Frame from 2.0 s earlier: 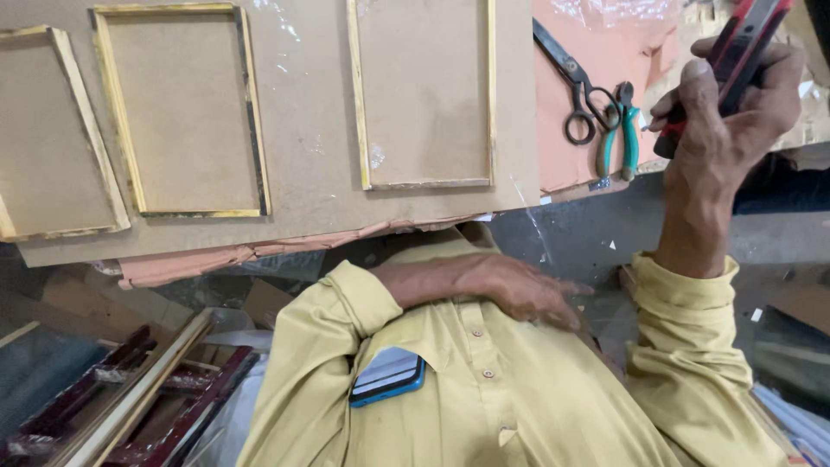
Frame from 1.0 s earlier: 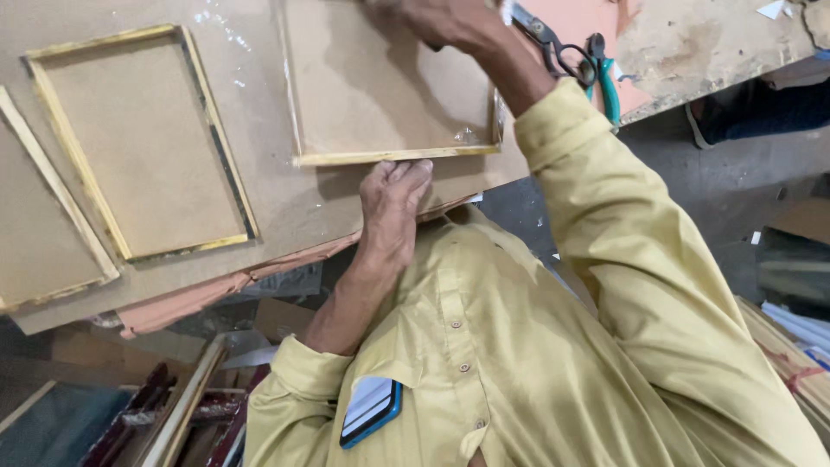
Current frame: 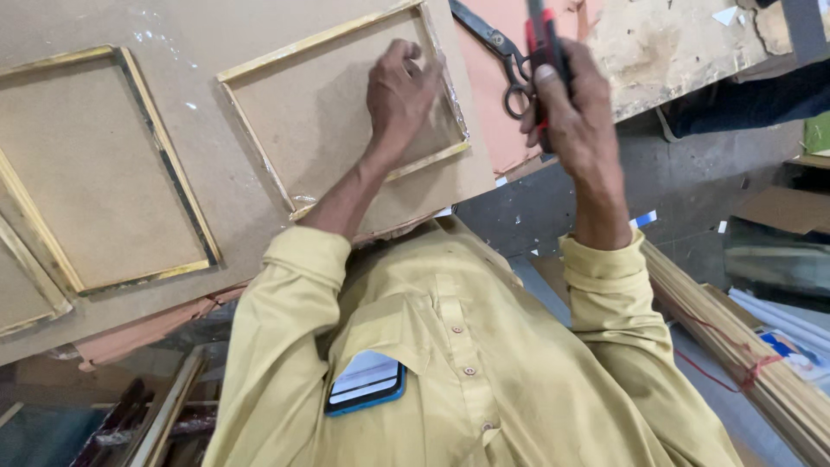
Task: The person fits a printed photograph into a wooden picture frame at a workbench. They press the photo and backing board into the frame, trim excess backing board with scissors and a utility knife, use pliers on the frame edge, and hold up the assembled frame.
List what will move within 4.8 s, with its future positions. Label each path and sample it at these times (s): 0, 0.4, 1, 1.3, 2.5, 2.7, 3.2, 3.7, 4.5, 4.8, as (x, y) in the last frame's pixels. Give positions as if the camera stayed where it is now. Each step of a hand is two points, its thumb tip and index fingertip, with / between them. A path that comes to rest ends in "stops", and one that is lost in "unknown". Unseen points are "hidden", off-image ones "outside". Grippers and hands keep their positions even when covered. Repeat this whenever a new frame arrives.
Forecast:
red and black utility knife: (545, 65) (485, 43) (456, 29) (446, 26) (464, 84) (487, 127) (459, 82) (493, 149) (589, 22) (576, 24)
wooden frame with photo of two men: (344, 110) (342, 109) (341, 110) (339, 112) (340, 112) (340, 114) (341, 109) (339, 114) (379, 109) (381, 110)
left hand: (448, 71)/(434, 66) (421, 15)/(420, 31) (403, 15)/(405, 23) (417, 16)/(419, 31) (395, 18)/(396, 36) (386, 23)/(386, 38) (376, 21)/(377, 37) (332, 32)/(331, 52) (464, 210)/(467, 197) (323, 195)/(336, 181)
right hand: (540, 64)/(537, 45) (487, 63)/(490, 35) (466, 48)/(466, 12) (462, 54)/(458, 13) (479, 111)/(473, 81) (503, 144)/(496, 108) (472, 96)/(463, 78) (508, 162)/(495, 133) (589, 53)/(596, 6) (572, 65)/(579, 24)

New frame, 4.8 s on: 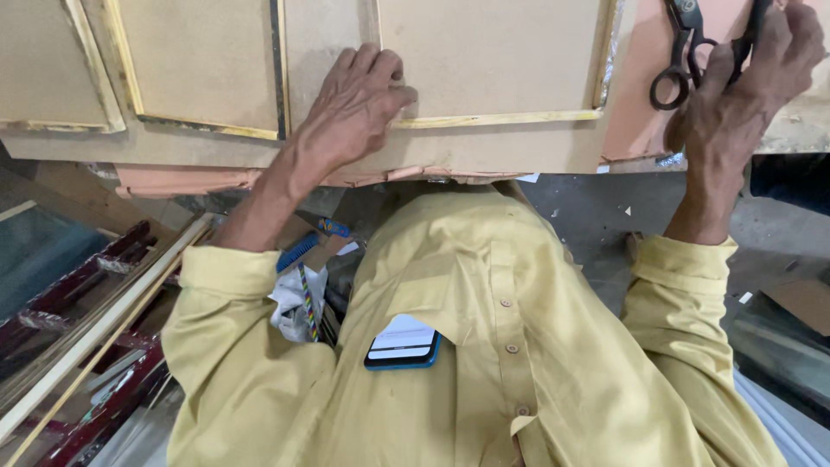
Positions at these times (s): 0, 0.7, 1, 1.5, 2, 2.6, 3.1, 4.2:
wooden frame with photo of two men: (493, 39) (496, 43) (496, 43) (514, 16) outside outside outside outside
left hand: (392, 112)/(411, 101) (442, 58)/(457, 48) (504, 172)/(539, 148) (500, 102)/(521, 68) outside outside outside outside
right hand: (725, 71)/(765, 25) (697, 145)/(719, 132) (675, 112)/(700, 95) (556, 121)/(579, 70) outside outside outside outside

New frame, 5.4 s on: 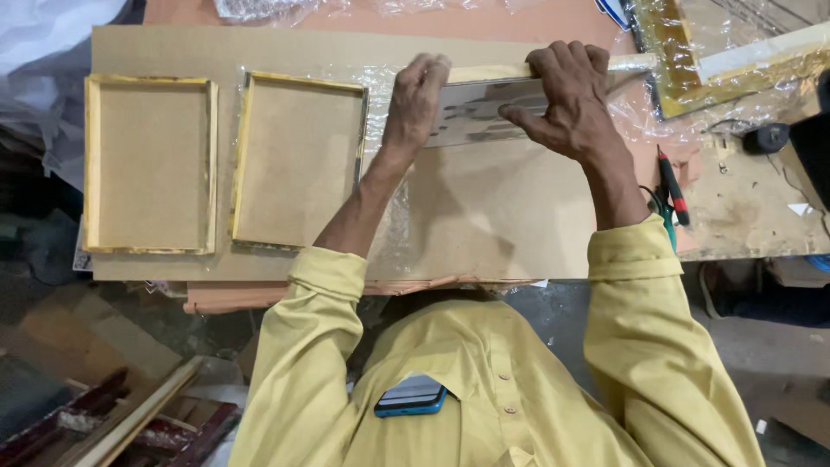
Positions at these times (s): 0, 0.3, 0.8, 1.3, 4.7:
wooden frame with photo of two men: (519, 101) (518, 101) (540, 135) (561, 115) (639, 193)
left hand: (436, 65)/(442, 67) (434, 56)/(454, 65) (403, 162)/(392, 141) (480, 187)/(472, 165) (435, 17)/outside
right hand: (503, 117)/(532, 76) (511, 119)/(536, 85) (537, 146)/(557, 132) (625, 139)/(634, 131) (740, 171)/(740, 134)

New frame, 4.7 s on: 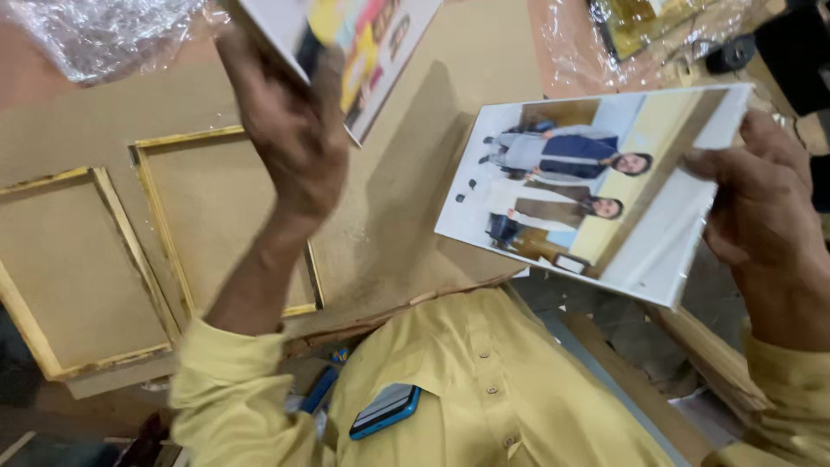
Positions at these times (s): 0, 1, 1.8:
wooden frame with photo of two men: (590, 188) hidden (777, 329)
wooden frame with colourful yellow and pink photo: (348, 45) hidden (774, 328)
right hand: (694, 155)/(689, 105) (648, 316)/(777, 295) (790, 377)/(763, 363)

